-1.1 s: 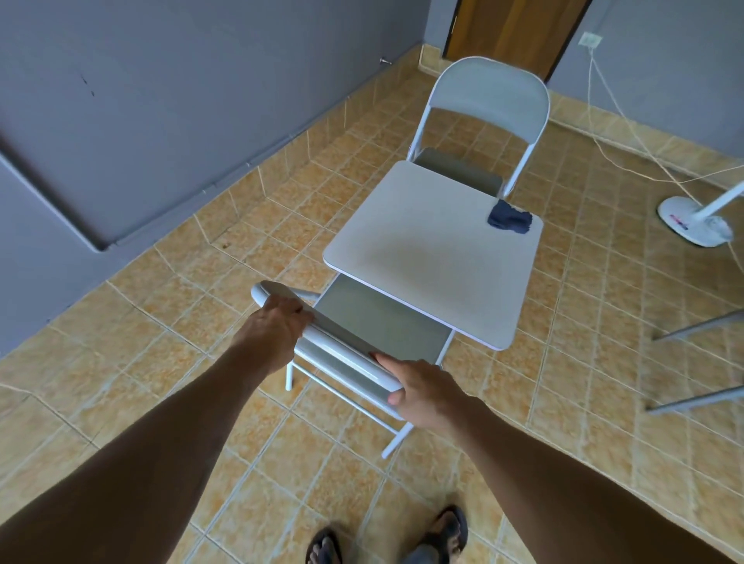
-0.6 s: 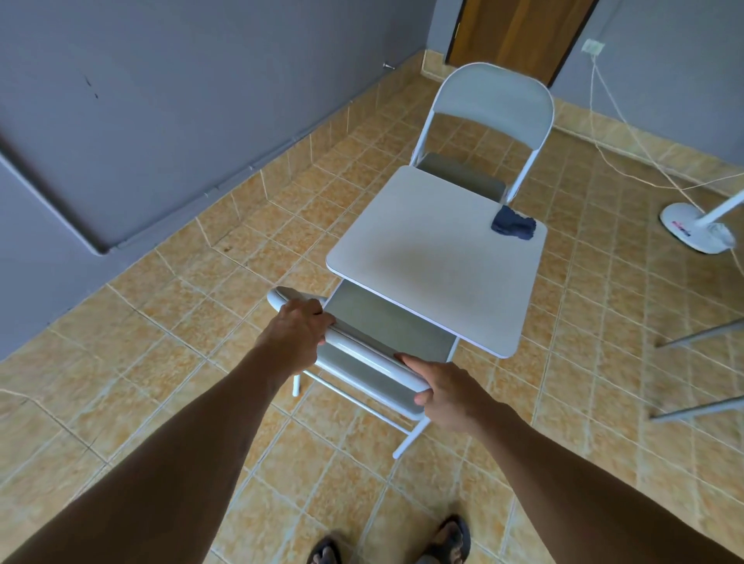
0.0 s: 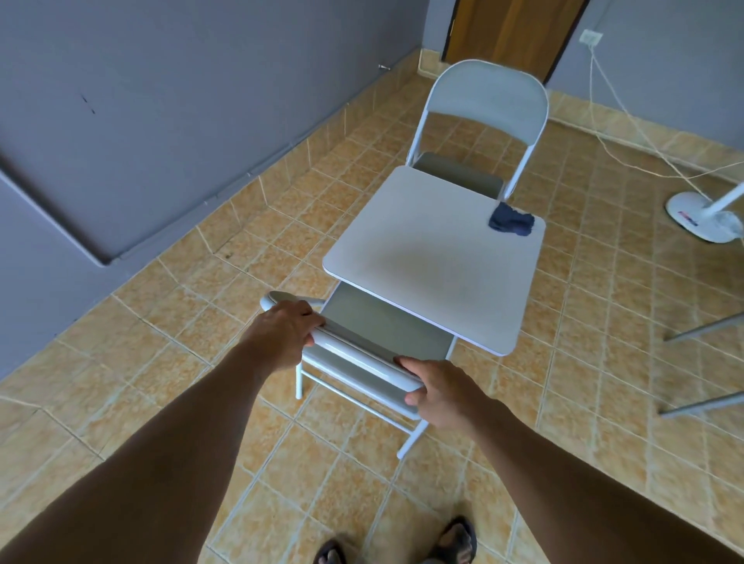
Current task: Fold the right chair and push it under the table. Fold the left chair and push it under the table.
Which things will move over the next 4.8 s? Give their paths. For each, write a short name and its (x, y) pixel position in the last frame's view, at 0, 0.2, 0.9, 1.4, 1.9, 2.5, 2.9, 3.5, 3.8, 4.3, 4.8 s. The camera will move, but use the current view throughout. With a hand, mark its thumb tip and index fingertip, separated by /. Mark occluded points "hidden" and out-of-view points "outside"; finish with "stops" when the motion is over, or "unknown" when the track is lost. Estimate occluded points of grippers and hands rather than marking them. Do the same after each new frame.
left hand: (310, 335)/(323, 316) (339, 316)/(345, 311) (623, 153)/(624, 156) (639, 69)/(639, 74) (603, 54)/(584, 52) (547, 67)/(519, 68) (528, 70)/(497, 82) (539, 76)/(521, 79) (541, 84)/(534, 84) (540, 91)/(529, 92) (538, 94)/(532, 92)
right hand: (408, 392)/(398, 352) (437, 377)/(434, 338) (706, 177)/(690, 157) (709, 77)/(703, 56) (667, 37)/(659, 22) (592, 19)/(575, 9) (543, 30)/(524, 28) (496, 58)/(487, 65) (488, 64)/(489, 72) (488, 67)/(486, 74) (483, 73)/(484, 78)

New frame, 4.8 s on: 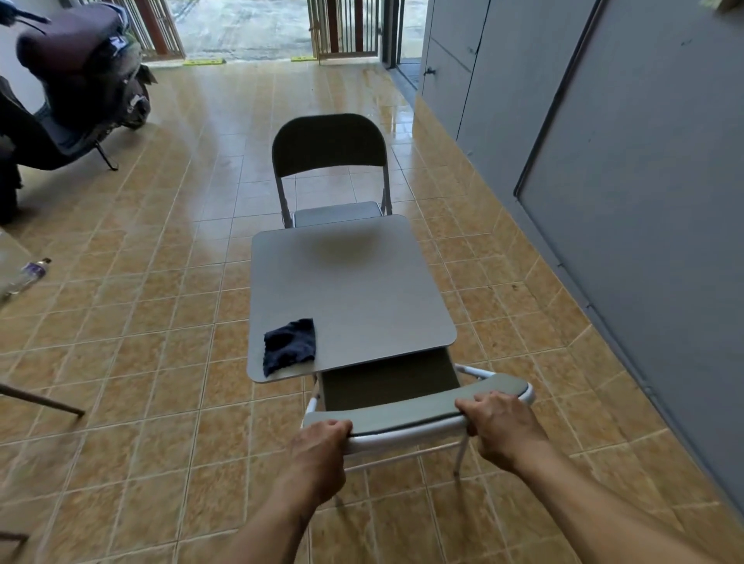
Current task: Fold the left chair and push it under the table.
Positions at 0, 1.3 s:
left hand: (342, 445)/(357, 437) (378, 437)/(378, 411)
right hand: (475, 419)/(460, 409) (499, 425)/(495, 395)

